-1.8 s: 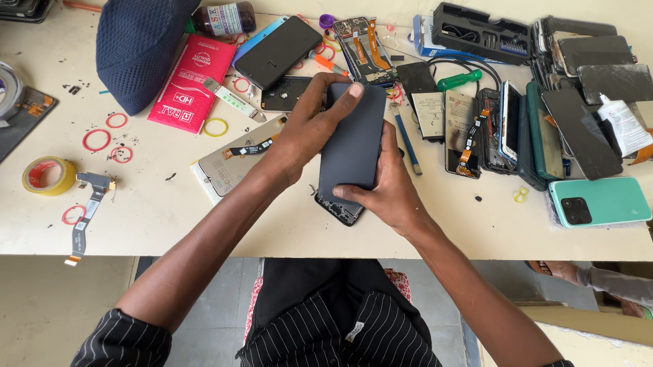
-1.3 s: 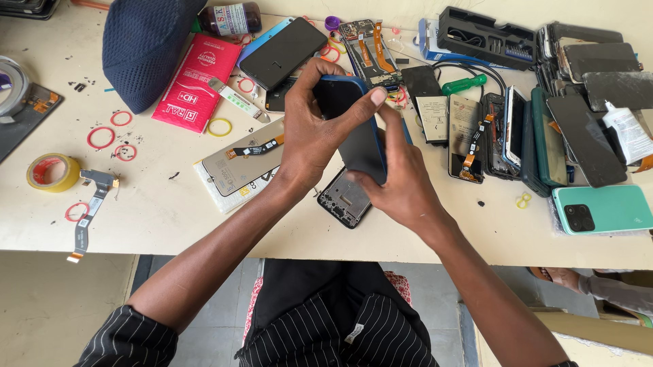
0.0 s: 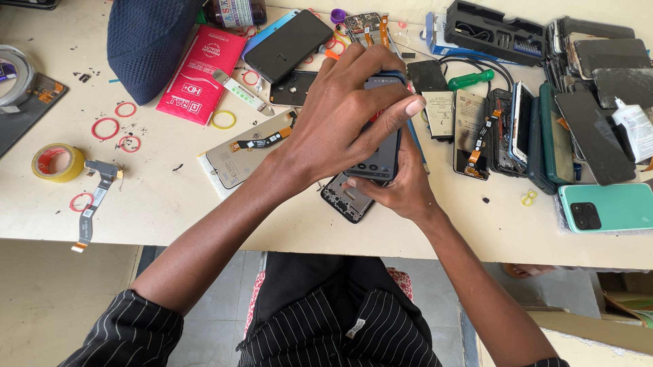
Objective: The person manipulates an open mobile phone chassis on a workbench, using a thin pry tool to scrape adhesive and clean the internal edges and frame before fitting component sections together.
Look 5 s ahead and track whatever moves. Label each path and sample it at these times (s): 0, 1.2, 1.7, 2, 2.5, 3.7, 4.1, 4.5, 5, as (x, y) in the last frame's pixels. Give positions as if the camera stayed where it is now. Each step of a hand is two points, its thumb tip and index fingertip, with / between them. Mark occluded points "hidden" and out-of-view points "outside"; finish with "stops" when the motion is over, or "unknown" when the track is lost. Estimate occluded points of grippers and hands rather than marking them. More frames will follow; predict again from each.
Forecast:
dark blue smartphone: (377, 133) (369, 135) (363, 149) (368, 148) (375, 153) (369, 140) stops
left hand: (417, 110)/(408, 100) (377, 73)/(409, 96) (390, 104)/(397, 113) (384, 153)/(401, 124) (379, 180)/(409, 127) (355, 104)/(404, 123) (352, 104)/(403, 122) (356, 110)/(404, 124) (360, 113)/(404, 127)
right hand: (350, 178)/(375, 107) (380, 157)/(355, 125) (351, 191)/(346, 142) (356, 190)/(353, 143) (348, 189)/(358, 141) (382, 164)/(351, 133) (371, 184)/(350, 139) (376, 186)/(350, 146) (370, 176)/(353, 148)

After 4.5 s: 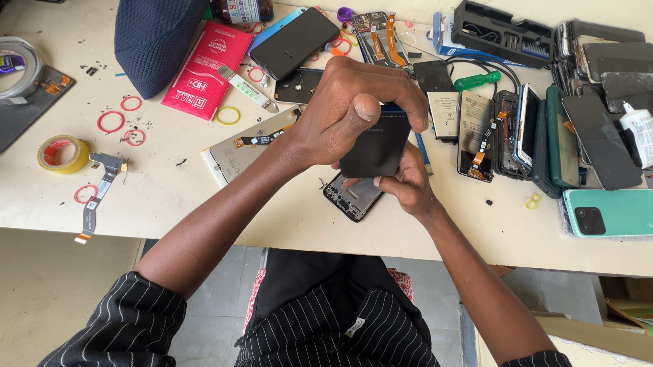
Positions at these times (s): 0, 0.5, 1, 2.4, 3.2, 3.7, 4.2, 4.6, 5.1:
dark blue smartphone: (375, 141) (376, 141) (375, 142) (349, 136) (207, 61) (206, 71) stops
open black and silver phone chassis: (368, 179) (368, 179) (368, 179) (368, 179) (368, 179) (368, 179) (373, 164) stops
blue pry tool with metal tips: (419, 142) (419, 142) (419, 142) (419, 142) (419, 142) (427, 117) (434, 85) (420, 89) (408, 75)
left hand: (365, 106)/(412, 123) (368, 110)/(411, 126) (366, 111)/(409, 128) (341, 178)/(362, 79) (229, 97)/(189, 74) (361, 130)/(378, 116) (355, 171)/(383, 115) (355, 171)/(385, 119) (352, 163)/(381, 115)
right hand: (380, 185)/(355, 144) (375, 175)/(358, 147) (374, 176)/(364, 142) (345, 169)/(360, 118) (445, 112)/(439, 102) (416, 120)/(423, 105) (424, 114)/(415, 109) (405, 120)/(399, 120) (409, 121)/(432, 81)

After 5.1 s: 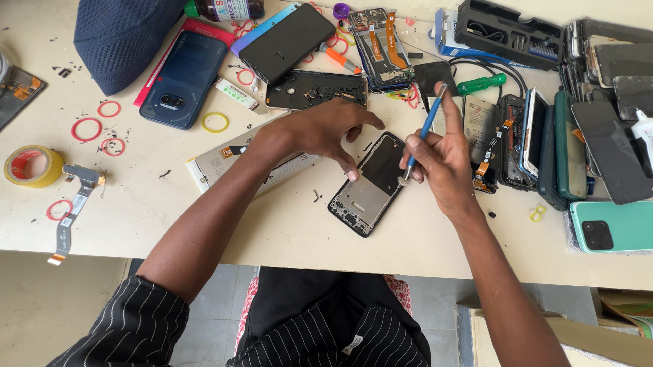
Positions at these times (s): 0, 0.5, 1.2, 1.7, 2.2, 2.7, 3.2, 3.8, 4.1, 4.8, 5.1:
blue pry tool with metal tips: (423, 134) (453, 139) (421, 171) (413, 180) (416, 173) (418, 166) (426, 163) (423, 173) (423, 168) (451, 149) (436, 159)
left hand: (349, 182)/(380, 127) (353, 172)/(376, 130) (346, 205)/(383, 138) (349, 206)/(388, 131) (348, 202)/(386, 131) (349, 205)/(386, 132) (349, 205)/(385, 135) (349, 205)/(387, 130) (349, 208)/(387, 130) (351, 205)/(384, 130) (353, 200)/(386, 137)
right hand: (412, 139)/(437, 94) (437, 131)/(422, 114) (382, 170)/(382, 161) (378, 175)/(378, 166) (381, 166)/(381, 160) (384, 160)/(386, 155) (392, 156)/(392, 152) (388, 167)/(388, 157) (388, 162)/(389, 154) (418, 139)/(420, 131) (401, 151)/(407, 142)

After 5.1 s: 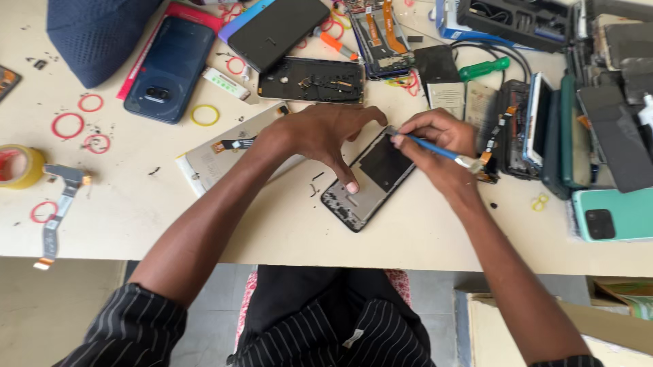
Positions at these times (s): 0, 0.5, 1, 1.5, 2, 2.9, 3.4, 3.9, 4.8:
blue pry tool with metal tips: (434, 149) (425, 155) (427, 148) (419, 155) (415, 156) (422, 149) (414, 155) (426, 143) (415, 147)
left hand: (349, 194)/(382, 126) (357, 185)/(372, 128) (358, 185)/(359, 140) (357, 182)/(358, 139) (353, 179)/(355, 139) (356, 183)/(359, 140) (356, 181)/(360, 139) (362, 174)/(361, 131) (375, 154)/(356, 137)
right hand: (398, 140)/(404, 131) (392, 144)/(395, 139) (393, 138)/(396, 132) (388, 146)/(389, 140) (382, 152)/(385, 144) (387, 146)/(390, 139) (392, 141)/(389, 135) (398, 129)/(402, 125) (394, 131)/(393, 125)

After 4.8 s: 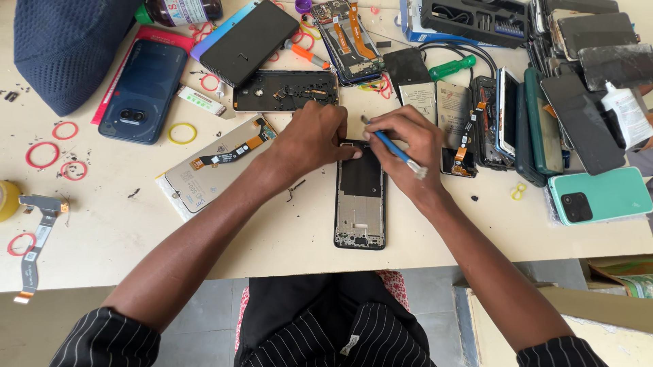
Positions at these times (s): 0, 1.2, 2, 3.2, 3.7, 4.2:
open black and silver phone chassis: (360, 194) (357, 191) (358, 181) (354, 183) (357, 185) (358, 187)
blue pry tool with metal tips: (394, 148) (395, 154) (432, 135) (434, 140) (387, 151) (382, 150)
left hand: (356, 158)/(336, 142) (354, 174)/(331, 158) (380, 172)/(362, 113) (323, 105)/(360, 120) (330, 109)/(363, 133) (325, 120)/(348, 129)
right hand: (372, 134)/(369, 128) (365, 147)/(370, 144) (405, 126)/(411, 124) (400, 123)/(409, 117) (349, 141)/(354, 135) (347, 138)/(353, 135)

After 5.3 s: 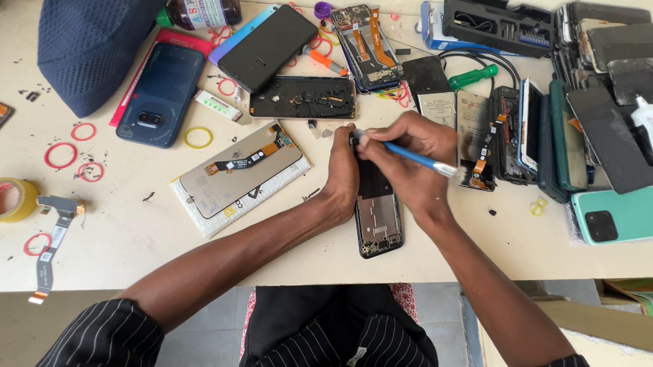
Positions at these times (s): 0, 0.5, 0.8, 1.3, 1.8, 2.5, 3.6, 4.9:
blue pry tool with metal tips: (404, 153) (421, 150) (420, 151) (425, 150) (418, 148) (431, 148) (425, 155) (416, 154)
left hand: (348, 125)/(364, 142) (352, 127)/(374, 144) (354, 126)/(374, 142) (353, 127)/(375, 137) (351, 128)/(377, 148) (361, 123)/(395, 150) (359, 123)/(389, 150) (357, 129)/(381, 148)
right hand: (368, 139)/(374, 140) (379, 135)/(382, 136) (375, 133)/(380, 134) (382, 134)/(386, 135) (374, 140)/(381, 140) (392, 133)/(400, 129) (381, 137)/(390, 138) (376, 143)/(385, 144)

